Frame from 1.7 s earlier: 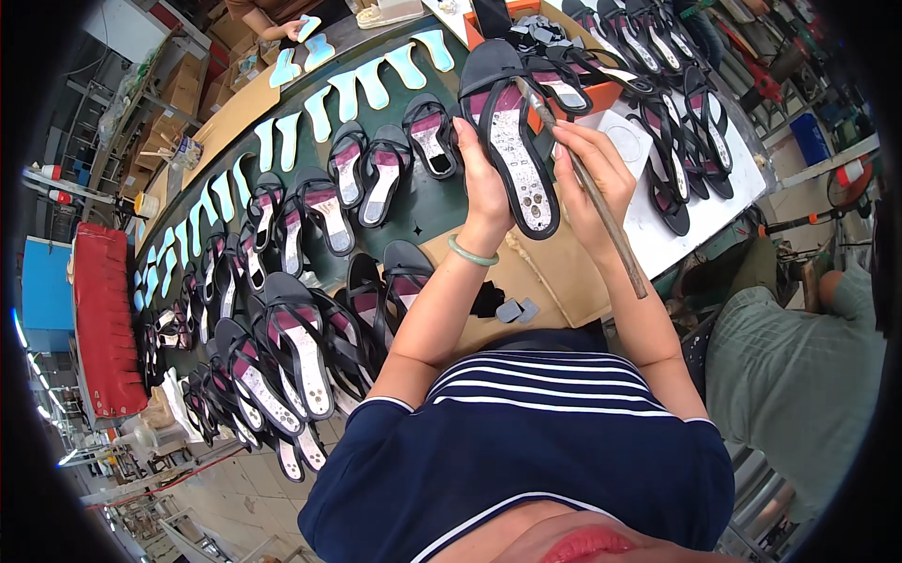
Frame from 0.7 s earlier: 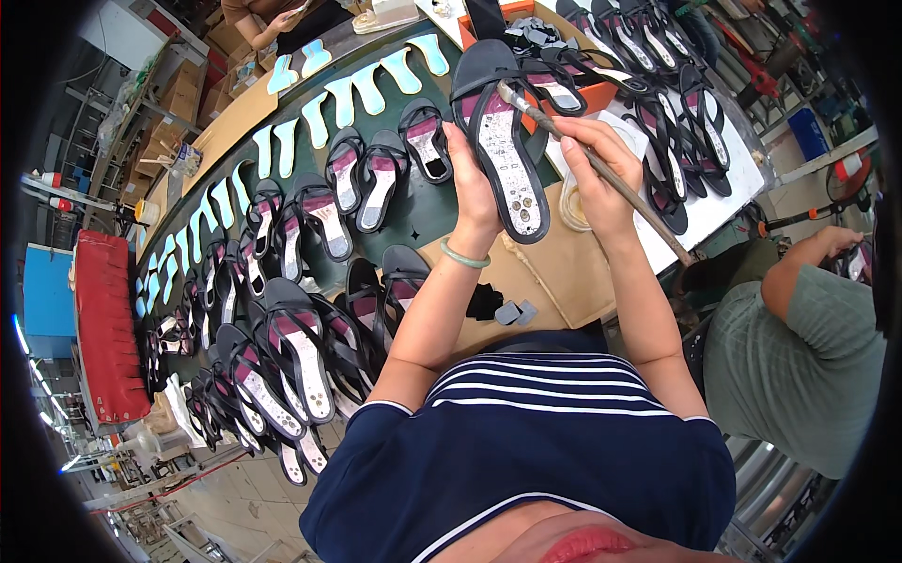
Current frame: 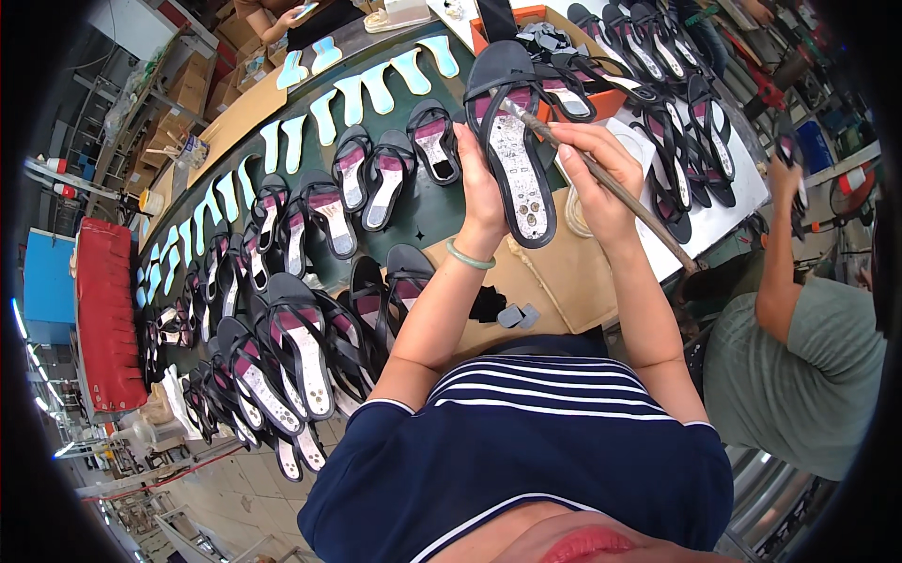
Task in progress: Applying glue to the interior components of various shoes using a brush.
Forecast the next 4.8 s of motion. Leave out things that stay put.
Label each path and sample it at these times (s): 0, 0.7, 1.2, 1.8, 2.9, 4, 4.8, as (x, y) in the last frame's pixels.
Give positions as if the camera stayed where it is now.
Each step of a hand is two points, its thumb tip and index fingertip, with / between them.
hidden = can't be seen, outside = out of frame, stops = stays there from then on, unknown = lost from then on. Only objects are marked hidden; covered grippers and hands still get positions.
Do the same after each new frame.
black strappy sandal with speckled white insole: (512, 144) (517, 148) (519, 146) (517, 133) (471, 111) (458, 119) (461, 119)
long wooden-handled glue brush: (598, 175) (602, 167) (634, 163) (594, 173) (527, 203) (538, 245) (687, 248)
left hand: (452, 124)/(516, 110) (448, 126)/(510, 111) (451, 126)/(511, 111) (453, 112)/(516, 92) (447, 150)/(494, 137) (453, 162)/(481, 138) (416, 142)/(423, 100)
right hand: (567, 148)/(559, 133) (569, 150)/(559, 135) (597, 158)/(582, 144) (570, 145)/(569, 127) (514, 155)/(522, 137) (519, 192)/(526, 188) (651, 235)/(648, 232)

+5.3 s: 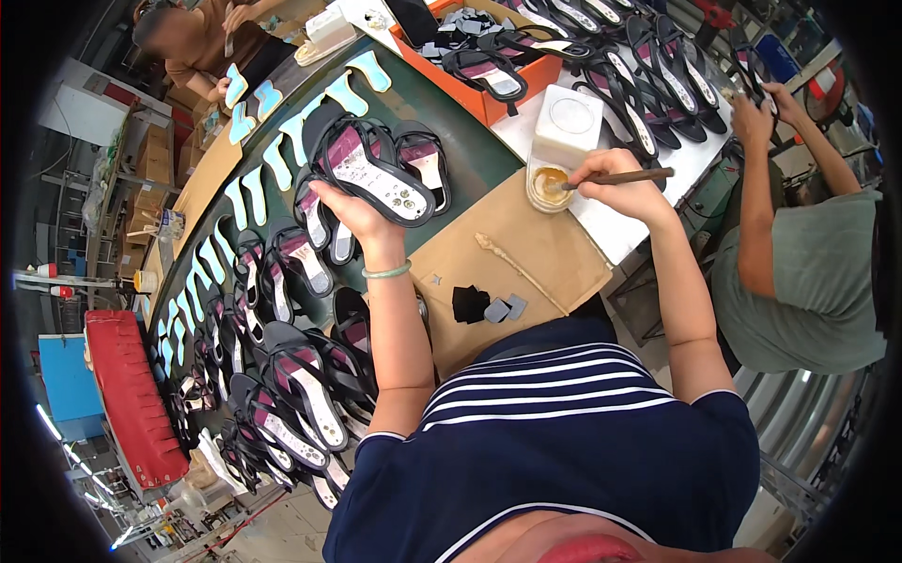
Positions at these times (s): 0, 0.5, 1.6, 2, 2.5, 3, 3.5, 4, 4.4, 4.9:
black strappy sandal with speckled white insole: (369, 169) (356, 165) (445, 160) (443, 167) (439, 162) (428, 154) (440, 153) (486, 174) (513, 194) (513, 210)
long wooden-handled glue brush: (617, 179) (644, 181) (563, 106) (500, 94) (533, 99) (541, 142) (534, 147) (497, 135) (484, 147) (501, 144)
left hand: (310, 182)/(332, 137) (304, 180)/(330, 140) (361, 146)/(437, 120) (361, 150)/(436, 122) (351, 146)/(426, 117) (343, 136)/(413, 105) (367, 113)/(444, 90) (420, 82)/(492, 84) (492, 109)/(534, 111) (512, 154)/(532, 153)
right hand: (584, 187)/(575, 182) (628, 175)/(615, 177) (517, 112)/(505, 110) (516, 81)/(499, 79) (522, 112)/(502, 104) (511, 163)/(496, 150) (518, 176)/(497, 169) (504, 165)/(476, 171) (503, 173)/(468, 191) (514, 182)/(477, 194)

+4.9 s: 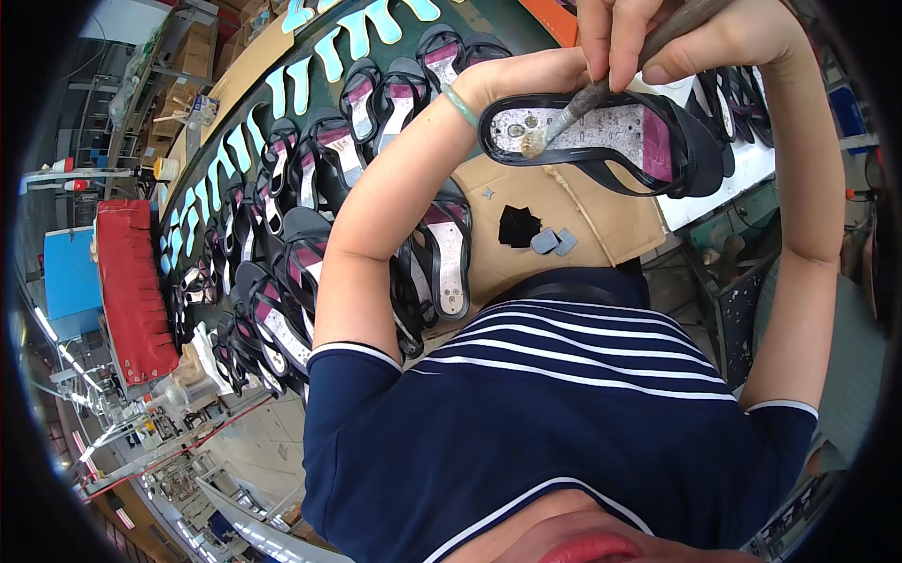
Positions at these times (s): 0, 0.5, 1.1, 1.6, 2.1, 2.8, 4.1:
black strappy sandal with speckled white insole: (599, 137) (581, 129) (564, 113) (548, 91) (549, 35) outside (472, 19)
long wooden-handled glue brush: (651, 42) (674, 55) (706, 60) (728, 83) (704, 62) (640, 75) (621, 150)
left hand: (615, 78)/(630, 87) (581, 34)/(609, 88) (546, 16)/(585, 85) (526, 3)/(573, 63) outside/(544, 0) (394, 14)/outside (384, 22)/outside
right hand: (652, 87)/(615, 82) (671, 89)/(645, 82) (679, 93)/(658, 78) (675, 83)/(664, 79) (694, 53)/(665, 48) (551, 100)/(557, 41) (608, 195)/(631, 193)

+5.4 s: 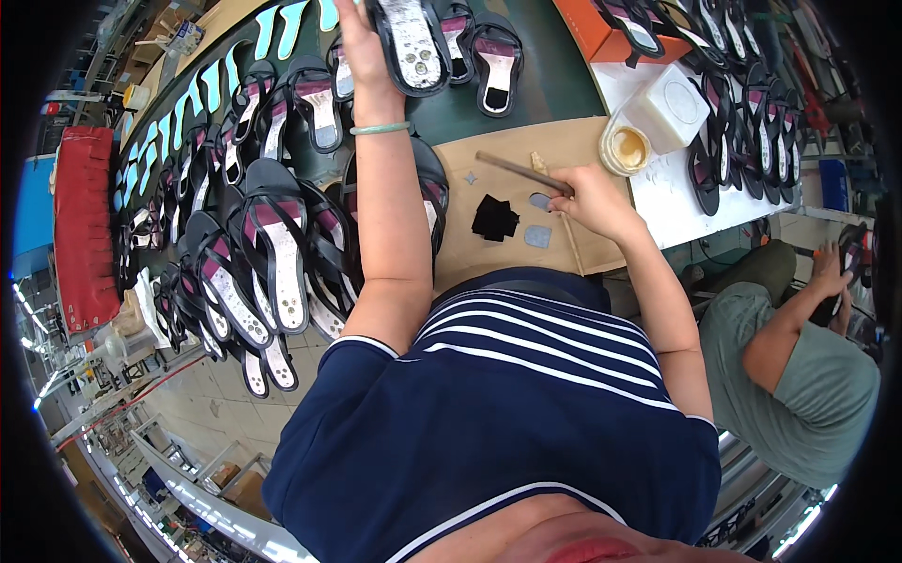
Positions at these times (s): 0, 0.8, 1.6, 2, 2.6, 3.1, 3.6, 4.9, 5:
black strappy sandal with speckled white insole: (409, 31) (553, 11) outside outside (437, 9) (560, 21) (565, 20) (553, 2) outside
long wooden-handled glue brush: (536, 176) (585, 42) (745, 133) (677, 168) (733, 242) (675, 216) (676, 222) (690, 240) (688, 240)
small gray heel pad: (541, 201) (537, 113) (507, 104) (506, 98) (437, 67) (538, 69) hidden hidden hidden
left hand: outside outside/(533, 5) outside/(535, 4) outside (368, 15)/(412, 5) (502, 17)/(526, 22) (520, 20)/(516, 33) (541, 15)/(517, 26) (544, 25)/(503, 24)
right hand: (557, 205)/(556, 197) (550, 101)/(542, 77) (767, 69)/(690, 30) (672, 147)/(635, 136) (697, 193)/(677, 203) (658, 215)/(663, 240) (657, 216)/(656, 238) (662, 236)/(664, 245) (662, 236)/(667, 248)

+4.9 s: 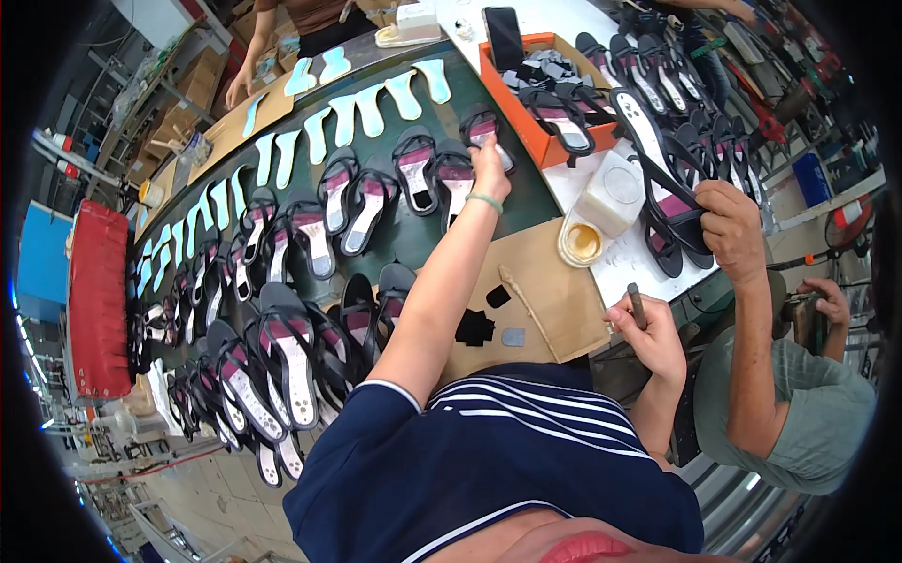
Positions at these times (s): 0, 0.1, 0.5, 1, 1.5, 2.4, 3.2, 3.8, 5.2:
black strappy sandal with speckled white insole: (483, 135) (486, 132) (509, 146) stops
long wooden-handled glue brush: (637, 308) (635, 309) (623, 303) (683, 260) (679, 262) (715, 297) (718, 293) (671, 237) (672, 247)
black strappy sandal with gray heel patch: (560, 121) (560, 121) (560, 121) (558, 116) (480, 111) (506, 206) (512, 202) (539, 197) (539, 197)
black strappy sandal with clean white insole: (657, 162) (657, 162) (657, 162) (657, 162) (644, 156) (646, 185) (654, 187) (565, 242) (456, 158)
left hand: (491, 133)/(475, 144) (494, 143)/(462, 146) (554, 130)/(553, 140) (554, 129)/(553, 127) (463, 134)/(471, 129) (456, 195)/(477, 204) (482, 208)/(490, 204) (515, 181)/(568, 221) (420, 135)/(460, 132)
right hand: (609, 313)/(615, 320) (608, 313)/(619, 321) (607, 309)/(619, 318) (671, 228)/(659, 243) (668, 228)/(663, 244) (710, 266)/(701, 265) (714, 264)/(705, 261) (637, 231)/(631, 234) (698, 220)/(662, 235)

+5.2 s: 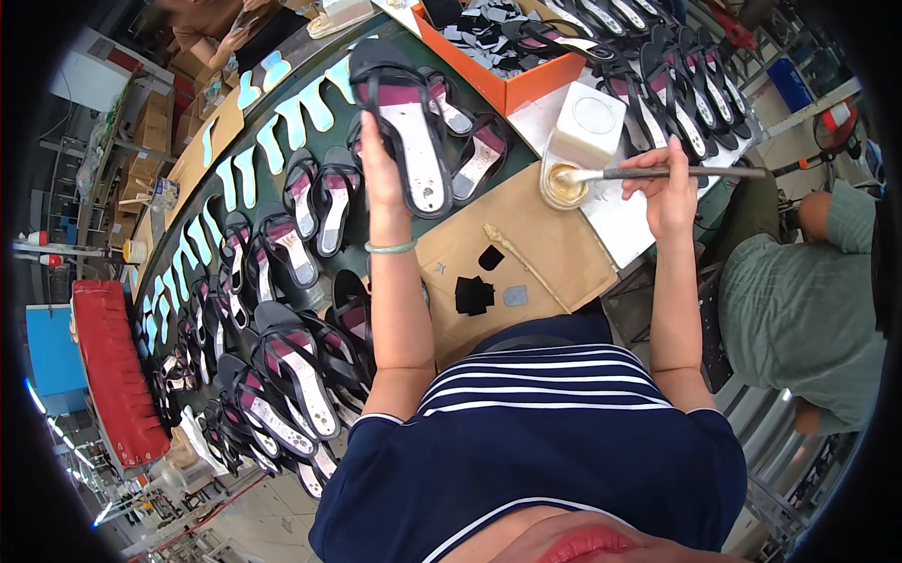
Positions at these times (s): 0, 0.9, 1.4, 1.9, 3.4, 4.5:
long wooden-handled glue brush: (660, 173) (598, 190) (554, 188) (538, 182) (537, 163) (606, 90)
black strappy sandal with clean white insole: (404, 129) (488, 148) (469, 140) (463, 137) (479, 139) (485, 138)
left hand: (363, 116)/(405, 101) (441, 125)/(496, 121) (427, 133)/(471, 117) (418, 140)/(457, 116) (435, 139)/(485, 121) (434, 126)/(485, 109)
right hand: (682, 140)/(646, 162) (552, 171)/(550, 158) (526, 164)/(522, 144) (512, 159)/(511, 137) (508, 148)/(504, 130) (544, 95)/(534, 92)

